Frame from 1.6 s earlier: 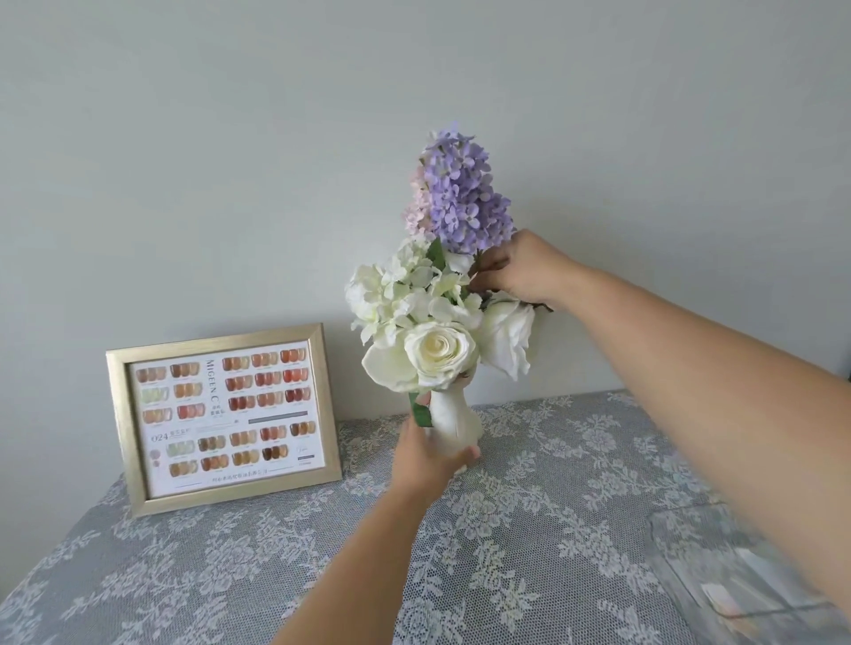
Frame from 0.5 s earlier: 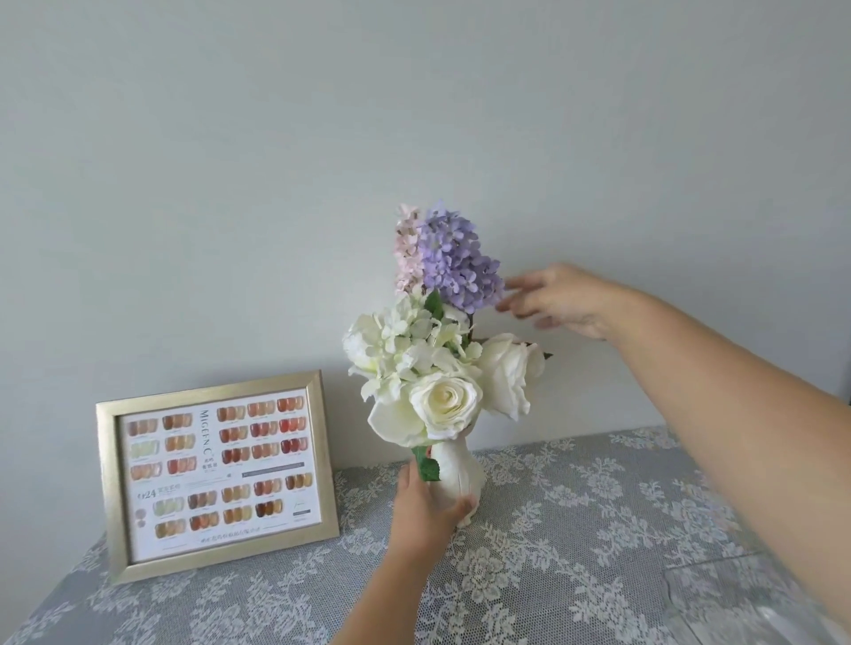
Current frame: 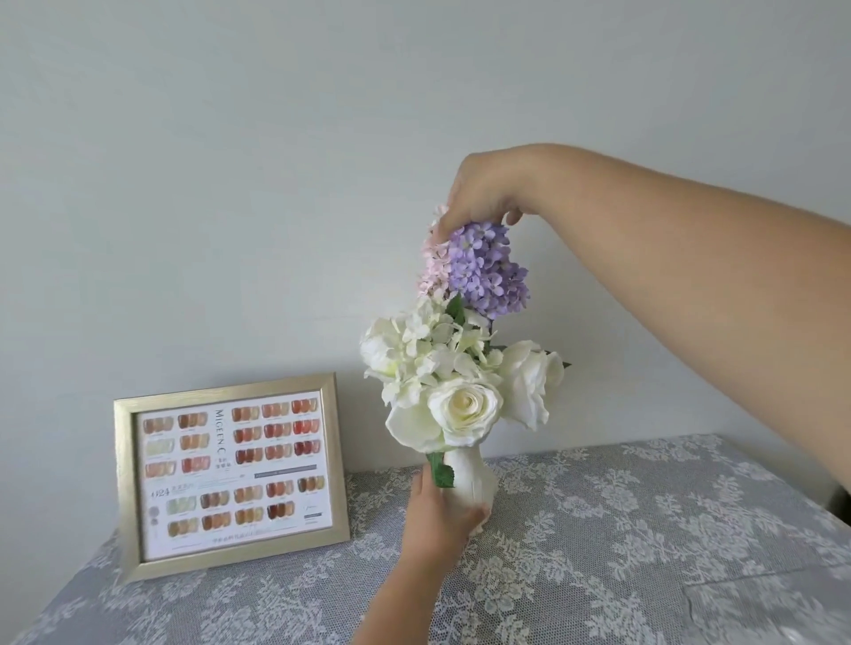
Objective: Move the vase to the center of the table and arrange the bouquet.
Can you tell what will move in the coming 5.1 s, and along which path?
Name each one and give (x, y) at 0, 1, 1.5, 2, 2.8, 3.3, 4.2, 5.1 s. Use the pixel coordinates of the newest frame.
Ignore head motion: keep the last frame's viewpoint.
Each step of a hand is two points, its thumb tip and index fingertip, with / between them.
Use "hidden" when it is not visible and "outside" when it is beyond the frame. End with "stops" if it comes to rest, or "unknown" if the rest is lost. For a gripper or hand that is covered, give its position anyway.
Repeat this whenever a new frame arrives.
large white rose: hidden hidden hidden hidden hidden hidden (387, 298) (337, 59)
open white rose: (460, 407) (460, 407) (457, 413) (462, 403) (477, 407) (477, 411) (468, 412) (477, 415)
small white rose: (382, 346) (382, 346) (376, 352) (377, 393) (379, 360) stops
left hand: (490, 509)/(449, 452) (360, 364)/(337, 323) (397, 372)/(383, 341) (406, 396)/(392, 354) (362, 350)/(339, 305) (406, 320)/(403, 341) (397, 293)/(394, 284) outside
right hand: (432, 244)/(460, 236) (521, 309)/(522, 279) (458, 457)/(442, 372) (460, 427)/(462, 377) (470, 432)/(471, 385) (474, 440)/(470, 385) (464, 437)/(462, 386) (443, 224)/(454, 171)

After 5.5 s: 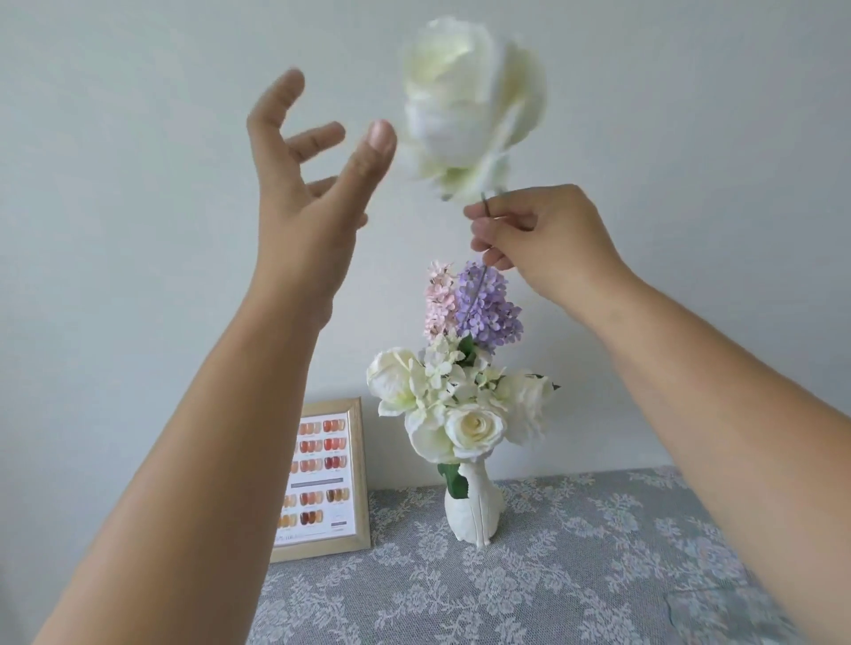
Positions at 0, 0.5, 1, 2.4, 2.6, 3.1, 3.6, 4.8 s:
large white rose: (468, 104) (616, 126) (643, 198) (482, 341) (484, 341) (463, 362) (474, 378) (488, 388)
open white rose: (471, 428) (471, 428) (425, 402) (417, 405) (418, 406) (416, 407) (419, 408) (433, 432)
left hand: (377, 124)/(309, 82) (498, 462)/(456, 393) (436, 417)/(406, 376) (428, 416)/(394, 387) (429, 416)/(395, 388) (434, 418)/(401, 390) (438, 420)/(407, 393) (412, 387)/(369, 357)
right hand: (482, 223)/(468, 214) (568, 235)/(556, 225) (558, 269)/(546, 264) (470, 380)/(472, 375) (472, 383)/(477, 385) (471, 390)/(477, 387) (477, 401)/(467, 362) (506, 416)/(530, 377)

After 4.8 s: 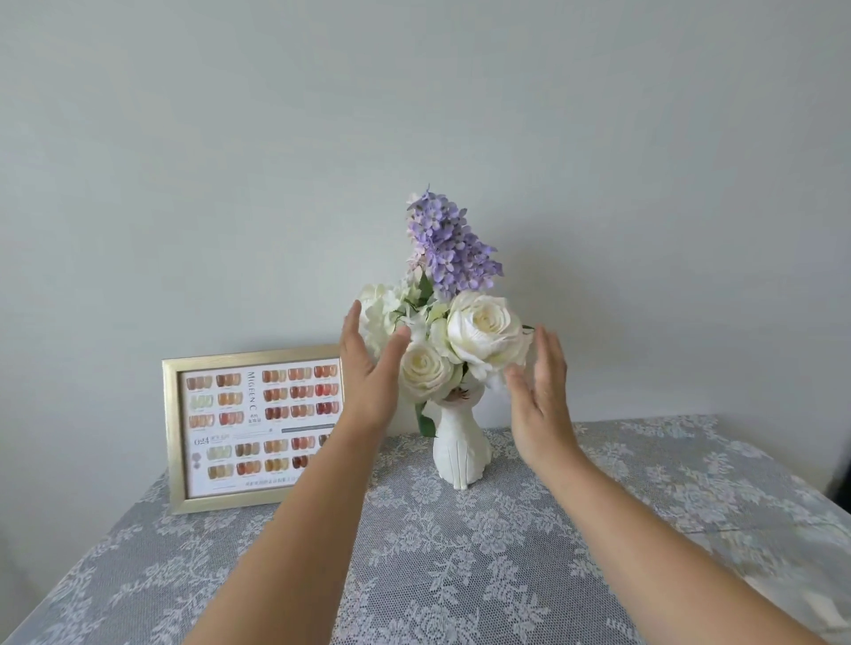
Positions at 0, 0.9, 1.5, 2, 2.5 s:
left hand: (411, 329)/(363, 298) (374, 312)/(350, 297) (405, 335)/(409, 304) (366, 352)/(357, 331) (435, 447)/(440, 436)
right hand: (509, 362)/(536, 322) (505, 365)/(530, 324) (494, 382)/(523, 323) (519, 401)/(560, 355) (483, 458)/(482, 430)

